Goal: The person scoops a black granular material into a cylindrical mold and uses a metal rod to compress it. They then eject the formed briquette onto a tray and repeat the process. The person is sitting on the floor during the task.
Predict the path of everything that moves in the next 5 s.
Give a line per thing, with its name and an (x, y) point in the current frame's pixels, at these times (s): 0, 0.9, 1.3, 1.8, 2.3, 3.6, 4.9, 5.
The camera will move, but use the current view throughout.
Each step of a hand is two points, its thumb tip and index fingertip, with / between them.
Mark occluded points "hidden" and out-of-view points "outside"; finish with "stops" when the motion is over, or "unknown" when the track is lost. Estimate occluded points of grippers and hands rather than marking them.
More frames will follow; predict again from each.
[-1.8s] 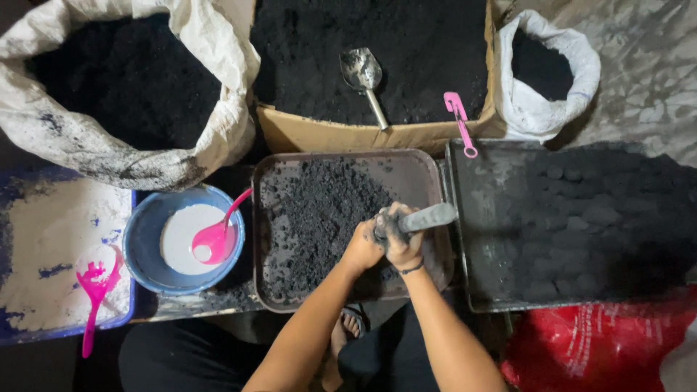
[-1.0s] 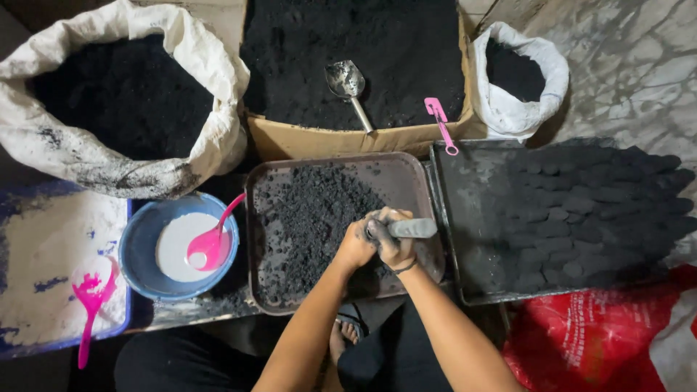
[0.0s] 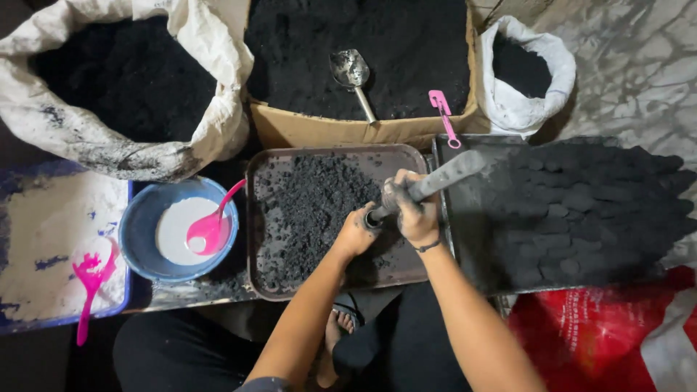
grey metal rod: (418, 189) (430, 190) (400, 203) (409, 206) (416, 211) (396, 210) (404, 216) (403, 215)
left hand: (384, 225)/(382, 212) (381, 224)/(377, 209) (383, 221)/(381, 209) (381, 223)/(378, 213) (379, 223)/(376, 210) (378, 221)/(377, 212) (374, 218)/(372, 221) (375, 219)/(369, 222)
right hand: (388, 179)/(401, 200) (396, 178)/(408, 204) (376, 194)/(382, 203) (382, 197)/(386, 206) (392, 193)/(399, 205) (377, 195)/(383, 213) (387, 209)/(389, 210) (387, 207)/(389, 207)

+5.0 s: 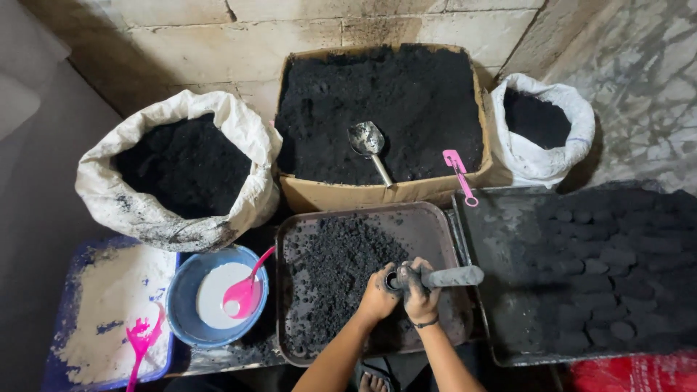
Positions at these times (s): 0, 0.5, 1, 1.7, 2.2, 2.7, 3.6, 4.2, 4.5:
grey metal rod: (427, 280) (454, 254) (422, 264) (442, 259) (450, 275) (412, 295) (413, 305) (434, 329) (428, 344)
cylindrical metal mold: (390, 283) (395, 283) (392, 286) (395, 282) (398, 285) (393, 289) (375, 265) (372, 246) (390, 241)
left hand: (399, 283)/(393, 287) (405, 288)/(396, 265) (409, 287)/(407, 277) (408, 287)/(398, 266) (403, 297)/(396, 276) (399, 297)/(393, 278) (369, 243)/(380, 252) (364, 225)/(376, 238) (383, 221)/(400, 233)
right hand: (410, 272)/(412, 272) (436, 241)/(432, 246) (400, 258)/(403, 272) (421, 250)/(427, 254) (423, 273)/(438, 255) (419, 301)/(410, 287) (410, 281)/(417, 273) (432, 306)/(425, 310) (433, 359)/(421, 355)

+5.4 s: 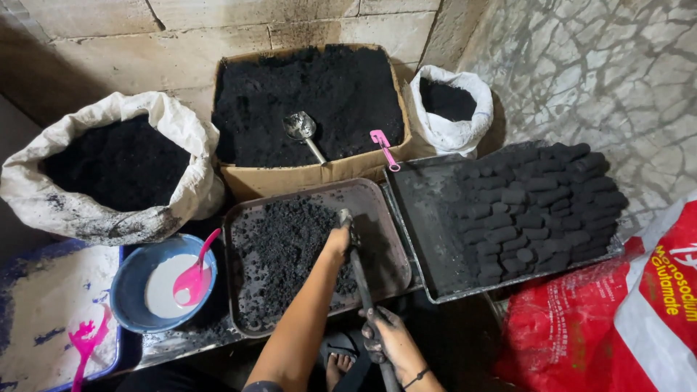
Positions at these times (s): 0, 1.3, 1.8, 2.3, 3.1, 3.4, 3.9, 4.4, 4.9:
grey metal rod: (366, 298) (358, 304) (304, 243) (372, 226) stops
cylindrical metal mold: (348, 226) (342, 242) (271, 206) (331, 236) (342, 251) (353, 247) hidden hidden hidden
left hand: (349, 218)/(351, 234) (345, 232)/(351, 243) (276, 209)/(258, 216) (332, 234)/(309, 224) (341, 247)/(322, 233) (347, 218)/(334, 218) (364, 231)/(360, 226) (358, 234)/(357, 230) (367, 228)/(360, 222)
right hand: (368, 310)/(360, 313) (362, 311)/(355, 316) (325, 270)/(328, 255) (374, 237)/(380, 223) (356, 237)/(363, 208) (361, 234)/(377, 208) (345, 250)/(361, 211) (356, 257)/(374, 221) (360, 247)/(375, 219)

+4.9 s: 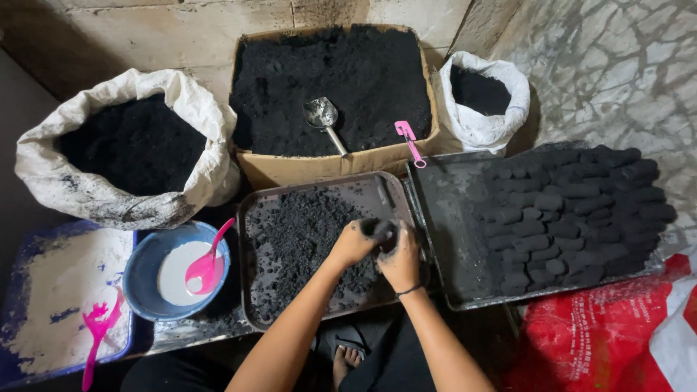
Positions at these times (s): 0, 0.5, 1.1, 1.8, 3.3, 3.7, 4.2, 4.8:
cylindrical metal mold: hidden (377, 247) (377, 247) (364, 260) (346, 247) stops
black cylindrical briquette: (386, 234) (441, 197) stops
left hand: (392, 231)/(382, 223) (359, 238)/(345, 234) (344, 240)/(340, 243) (311, 252)/(309, 250) (278, 258)/(272, 244) (276, 258)/(258, 256) (332, 264)/(308, 228) (352, 253)/(343, 232)
right hand: (381, 248)/(398, 220) (428, 201)/(453, 190) (395, 219)/(405, 221) (366, 245)/(363, 240) (294, 258)/(283, 237) (292, 253)/(286, 245) (312, 207)/(319, 205) (334, 218)/(343, 215)

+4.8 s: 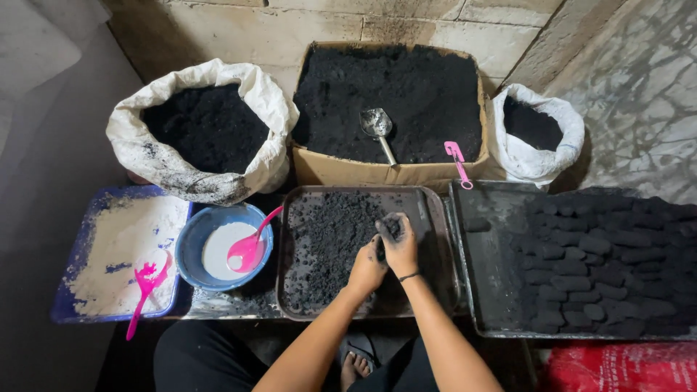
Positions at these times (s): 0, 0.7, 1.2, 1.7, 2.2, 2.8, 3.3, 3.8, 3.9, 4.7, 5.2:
left hand: (391, 257)/(384, 236) (393, 260)/(385, 240) (387, 259)/(379, 235) (389, 254)/(382, 239) (394, 259)/(382, 232) (368, 268)/(344, 223) (366, 261)/(350, 229) (362, 261)/(350, 235) (362, 262)/(350, 235) (397, 256)/(390, 235) (396, 252)/(388, 233)
right hand: (378, 222)/(387, 220) (380, 232)/(389, 227) (375, 235)/(379, 227) (384, 251)/(390, 247) (390, 229)/(401, 214) (377, 246)/(382, 218) (382, 245)/(384, 219) (390, 246)/(389, 225) (391, 248)/(387, 227) (389, 249)/(388, 226) (389, 254)/(391, 224)

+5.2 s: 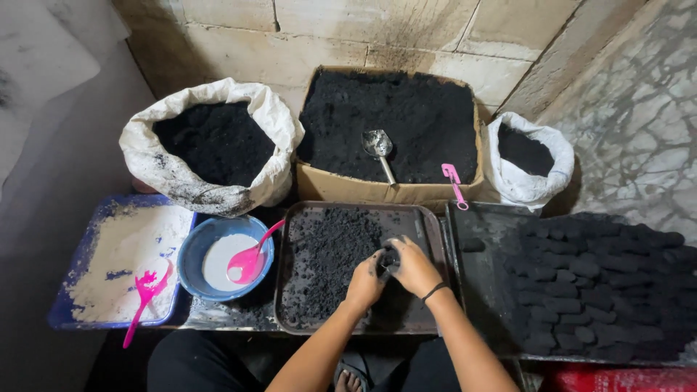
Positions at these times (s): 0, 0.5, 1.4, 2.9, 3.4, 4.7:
left hand: (393, 268)/(386, 249) (391, 271)/(390, 256) (348, 290)/(338, 245) (338, 262)/(336, 257) (382, 243)/(377, 241) (375, 254)/(376, 252)
right hand: (386, 270)/(389, 241) (393, 274)/(389, 254) (392, 303)/(402, 266) (392, 293)/(392, 279) (399, 257)/(399, 247) (389, 261)/(390, 244)

